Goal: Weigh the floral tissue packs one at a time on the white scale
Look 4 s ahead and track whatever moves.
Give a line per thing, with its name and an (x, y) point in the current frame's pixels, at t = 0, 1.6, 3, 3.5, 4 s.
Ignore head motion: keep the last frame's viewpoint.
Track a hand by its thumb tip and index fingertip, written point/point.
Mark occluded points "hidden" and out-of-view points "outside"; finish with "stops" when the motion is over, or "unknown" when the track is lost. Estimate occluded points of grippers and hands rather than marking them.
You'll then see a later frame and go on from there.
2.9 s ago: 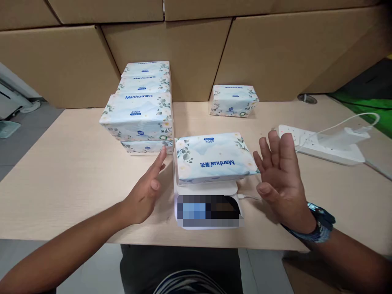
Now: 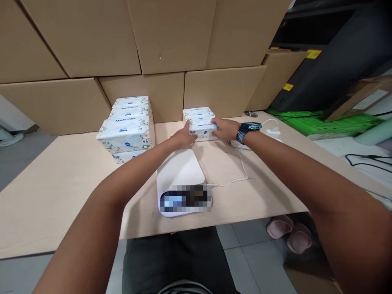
floral tissue pack: (202, 127) hidden (204, 128) (212, 89) (198, 101)
floral tissue pack: (124, 135) (142, 114) (174, 160) stops
left hand: (198, 136)/(190, 120) (67, 187)/(101, 111) unknown
right hand: (207, 132)/(208, 124) (199, 136)/(176, 102) (223, 109)/(217, 115) (235, 75)/(220, 92) (202, 99)/(211, 95)

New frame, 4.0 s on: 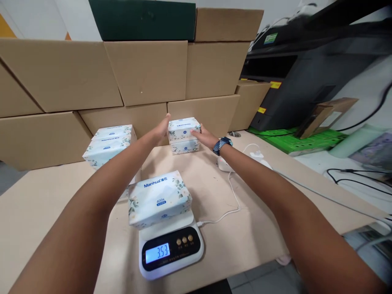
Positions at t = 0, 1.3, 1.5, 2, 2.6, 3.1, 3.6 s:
floral tissue pack: (159, 199) (198, 160) (193, 155) (187, 159) (191, 160) stops
floral tissue pack: (114, 194) (114, 194) (114, 194) (114, 191) (110, 190) (163, 201) (170, 196)
right hand: (187, 128)/(196, 122) (203, 169)/(203, 157) (201, 168)/(198, 157) (191, 164)/(194, 158) (119, 186)/(135, 167) (186, 219)/(184, 178) (187, 220)/(188, 182)

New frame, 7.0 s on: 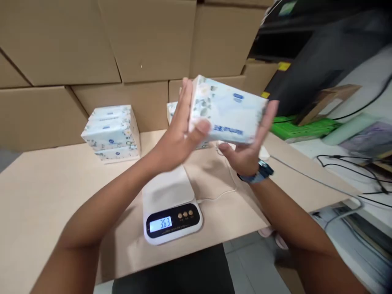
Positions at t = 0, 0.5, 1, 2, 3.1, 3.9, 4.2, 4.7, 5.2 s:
floral tissue pack: (228, 112) (193, 121) (196, 128) stops
floral tissue pack: (109, 133) (109, 133) (109, 133) (167, 169) (171, 168) stops
right hand: (219, 142)/(273, 94) (204, 128)/(203, 113) (129, 139)/(147, 117) (197, 166)/(189, 157) (215, 157)/(193, 158) (208, 186)/(199, 152) (203, 190)/(197, 154) (202, 194)/(195, 155) (201, 197)/(196, 154)

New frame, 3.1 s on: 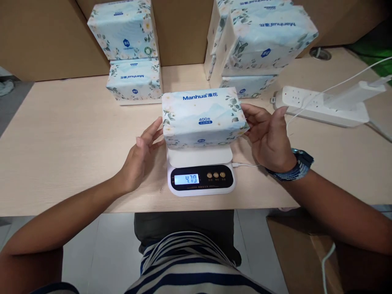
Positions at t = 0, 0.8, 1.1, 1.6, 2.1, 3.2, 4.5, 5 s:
floral tissue pack: (204, 117) (204, 117) (204, 117) (204, 117) (204, 117) (204, 117) (204, 117) (208, 128)
left hand: (131, 134)/(168, 117) (145, 139)/(153, 112) (150, 145)/(153, 113) (154, 148)/(155, 113) (162, 155)/(159, 115) (169, 163)/(162, 120) (105, 129)/(107, 96) (178, 234)/(150, 127)
right hand: (282, 106)/(235, 106) (262, 147)/(257, 94) (248, 152)/(253, 97) (245, 157)/(249, 99) (239, 160)/(251, 97) (233, 170)/(252, 102) (355, 123)/(331, 81) unknown

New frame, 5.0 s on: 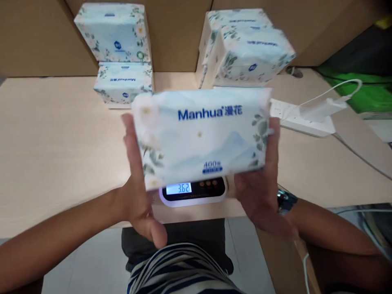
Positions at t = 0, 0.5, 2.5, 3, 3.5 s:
floral tissue pack: (203, 136) (261, 115) (249, 101) stops
left hand: (172, 253)/(142, 135) (206, 175)/(207, 87) (268, 183)/(282, 161) (312, 202)/(330, 159) (388, 245)/outside

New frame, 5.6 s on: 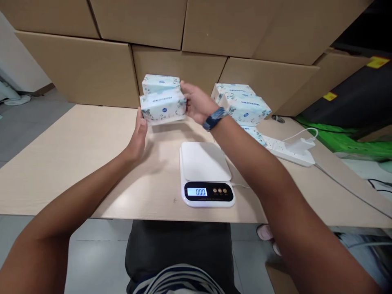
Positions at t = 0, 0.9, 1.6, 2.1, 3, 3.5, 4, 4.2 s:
floral tissue pack: (164, 107) (216, 147) (216, 148) (216, 148) (222, 161) (260, 122) (259, 121) (252, 123)
left hand: (142, 124)/(145, 103) (174, 172)/(187, 152) (168, 165)/(178, 141) (171, 161)/(175, 137) unknown

